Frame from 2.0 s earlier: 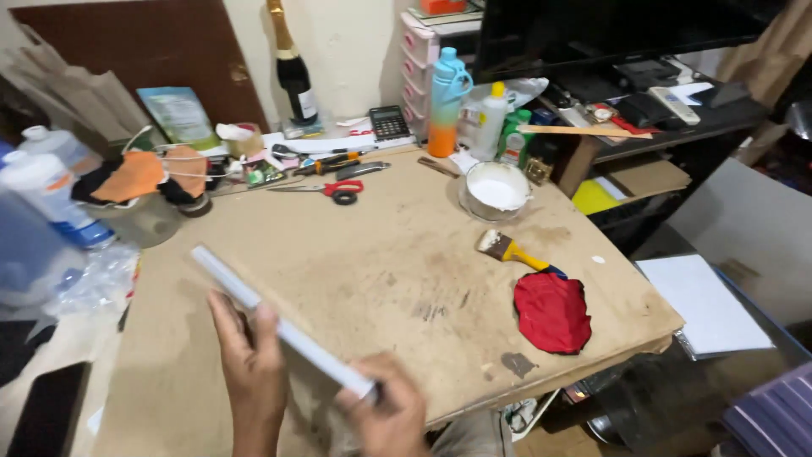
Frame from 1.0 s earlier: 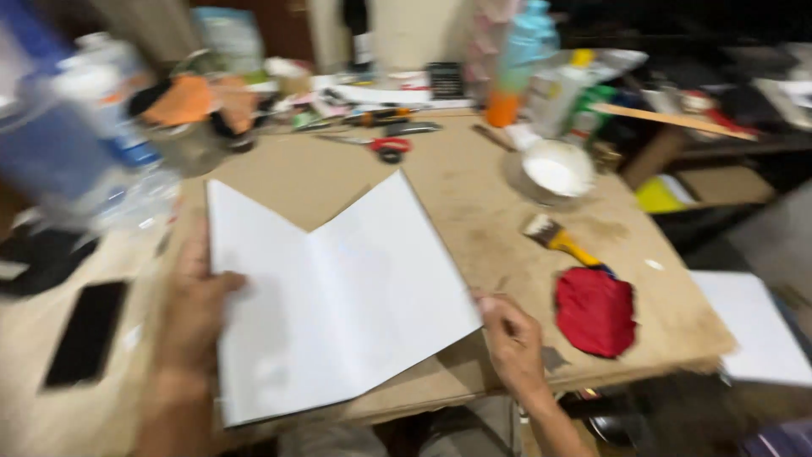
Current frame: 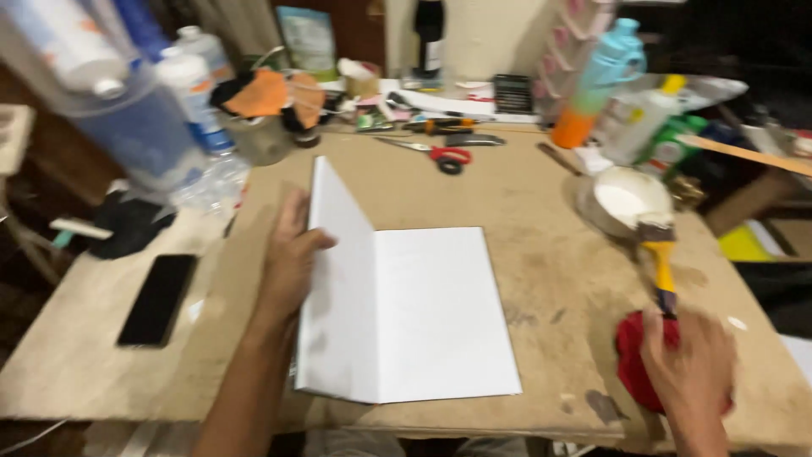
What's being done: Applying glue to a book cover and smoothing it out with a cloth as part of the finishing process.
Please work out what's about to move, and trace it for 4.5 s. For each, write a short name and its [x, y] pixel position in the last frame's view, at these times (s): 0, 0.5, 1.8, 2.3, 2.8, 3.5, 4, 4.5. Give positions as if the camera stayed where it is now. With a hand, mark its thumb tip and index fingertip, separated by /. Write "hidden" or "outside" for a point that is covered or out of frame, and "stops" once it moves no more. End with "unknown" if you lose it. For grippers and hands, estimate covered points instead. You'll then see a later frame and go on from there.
black hardcover book with white pages: [381, 311] [400, 310] [374, 310] [385, 304] [380, 302] [372, 297] [375, 302] [401, 301]
red and light blue cloth: [647, 359] [616, 326] [406, 239] [484, 307] [458, 303] [428, 305] [491, 354] [465, 388]
left hand: [332, 240]/[315, 191] [368, 207]/[351, 157] [360, 162]/[377, 155] [366, 168]/[386, 151] [362, 157]/[381, 141] [363, 157]/[380, 142] [356, 161]/[347, 186] [373, 165]/[349, 179]
right hand: [649, 315]/[668, 305] [637, 346]/[629, 329] [398, 255]/[385, 259] [478, 326]/[453, 325] [456, 338]/[421, 330] [432, 324]/[409, 319] [489, 375]/[471, 362] [446, 441]/[426, 418]

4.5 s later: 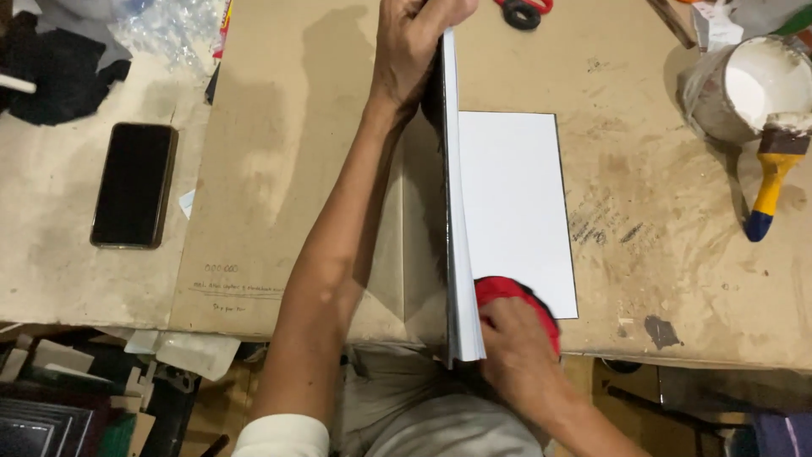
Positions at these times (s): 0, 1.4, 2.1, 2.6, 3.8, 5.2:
black hardcover book with white pages: [476, 216] [438, 212] [438, 215] [441, 215] [438, 240] [441, 219]
red and light blue cloth: [514, 302] [475, 129] [479, 185] [500, 182] [447, 221] [440, 132]
left hand: outside/[416, 17] outside outside [441, 1]/outside outside outside
right hand: [489, 353]/[470, 330] [452, 125]/[441, 123] [479, 161]/[467, 144] [544, 141]/[560, 122] [446, 226]/[437, 217] [430, 154]/[439, 154]

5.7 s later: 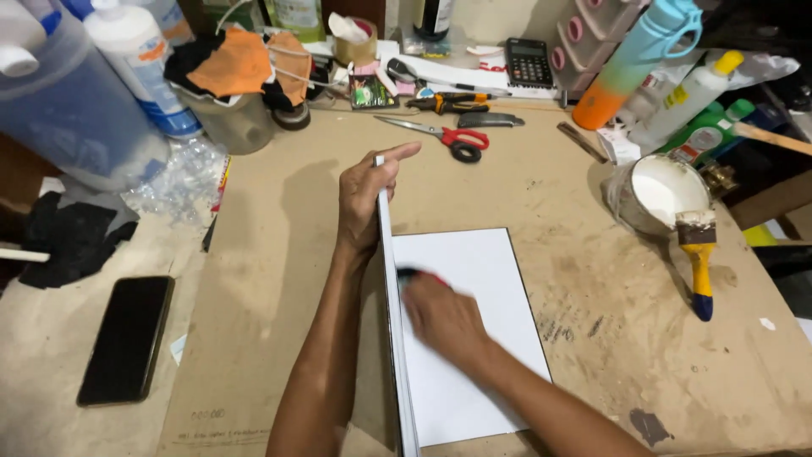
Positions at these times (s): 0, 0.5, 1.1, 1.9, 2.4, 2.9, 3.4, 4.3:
black hardcover book with white pages: [416, 349] [425, 333] [425, 333] [478, 338] [479, 332] [444, 337] [407, 343] [407, 343]
yellow-handled glue brush: [699, 259] [699, 259] [699, 259] [699, 259] [703, 254] [732, 178] [754, 179] [675, 219]
red and light blue cloth: [419, 279] [507, 220] [556, 384] [697, 395] stops
left hand: [393, 163]/[411, 143] [395, 169]/[404, 190] [385, 167]/[378, 187] [471, 214]/[462, 185] [495, 449]/[483, 391] unknown
right hand: [405, 300]/[413, 303] [503, 239]/[509, 243] [555, 412]/[552, 390] [709, 375]/[713, 359] [726, 257]/[711, 253] [721, 175]/[733, 184] [747, 169]/[743, 180] [694, 218]/[676, 215]

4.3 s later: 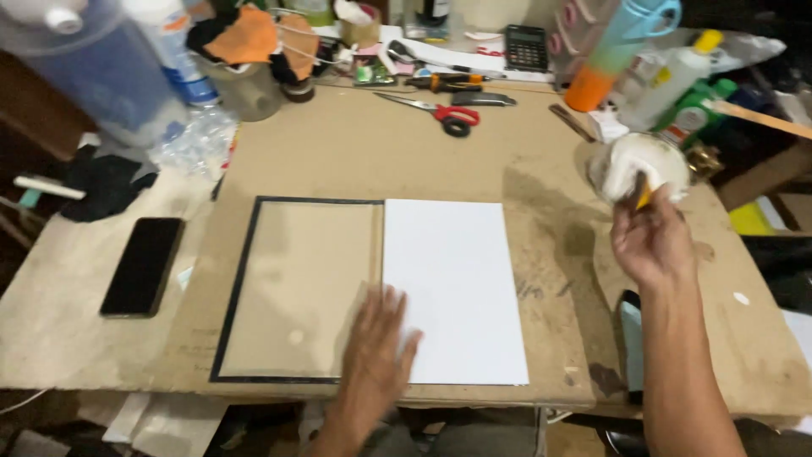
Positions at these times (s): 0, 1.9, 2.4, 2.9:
yellow-handled glue brush: [643, 190] [464, 180] [690, 155] [729, 147]
left hand: [420, 340]/[408, 298] [457, 402]/[451, 389] unknown
right hand: [660, 189]/[646, 187] [456, 191]/[457, 185] [668, 160]/[677, 165] [697, 150]/[710, 158]

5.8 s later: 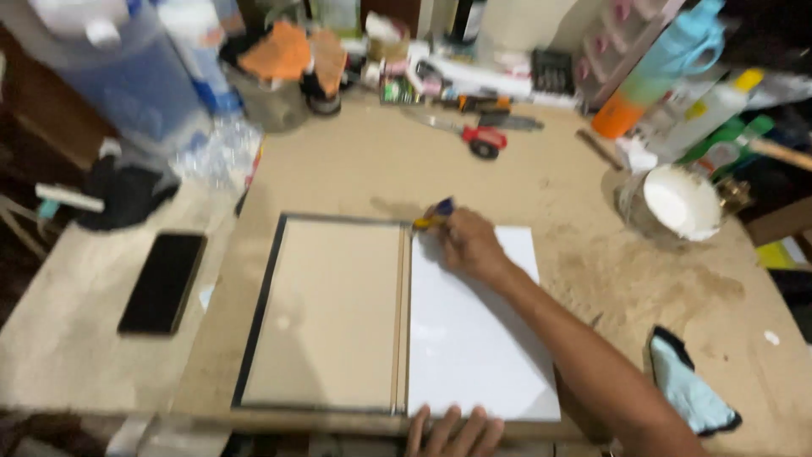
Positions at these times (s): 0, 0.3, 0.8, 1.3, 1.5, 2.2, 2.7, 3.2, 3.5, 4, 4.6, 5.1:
yellow-handled glue brush: [430, 220] [445, 398] [432, 402] [430, 431] [468, 282] [450, 417] [513, 413] [533, 413] [485, 319] [561, 340] [694, 363] [606, 335]
right hand: [436, 234]/[431, 227] [456, 400]/[448, 387] [433, 397]/[427, 389] [438, 415]/[430, 409] [462, 301]/[457, 290] [445, 407]/[439, 407] [484, 406]/[478, 402] [509, 402]/[508, 410] [480, 330]/[473, 326] [538, 346]/[524, 345] [658, 368]/[662, 350] [563, 351]/[560, 335]

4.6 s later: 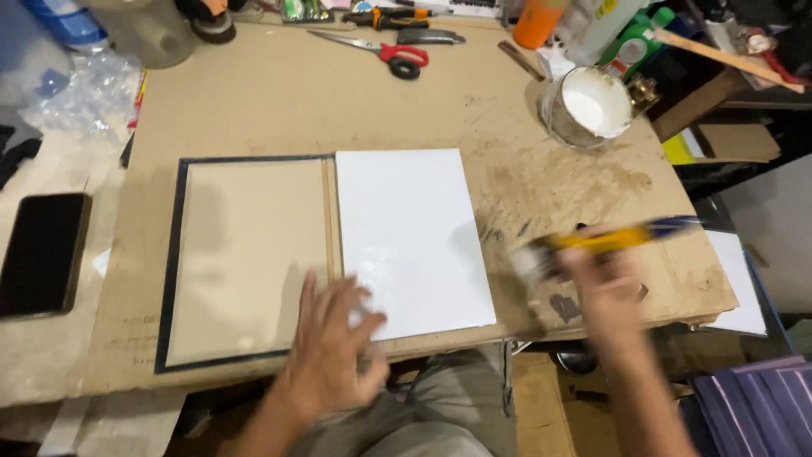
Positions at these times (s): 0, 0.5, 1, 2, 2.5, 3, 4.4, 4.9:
yellow-handled glue brush: [596, 242] [519, 230] [402, 286] [412, 131] [350, 124] [404, 318] [377, 157] [333, 142]
left hand: [378, 345]/[380, 313] [380, 355]/[377, 332] [400, 362]/[373, 329] [356, 330]/[356, 342] [351, 328]/[364, 332] [304, 306]/[306, 285] [273, 272]/[274, 260] [270, 270]/[270, 257]
right hand: [566, 253]/[571, 237] [482, 252]/[479, 239] [414, 248]/[413, 262] [415, 151]/[412, 151] [350, 138]/[347, 126] [400, 321]/[386, 313] [380, 161]/[374, 149] [333, 156]/[339, 149]

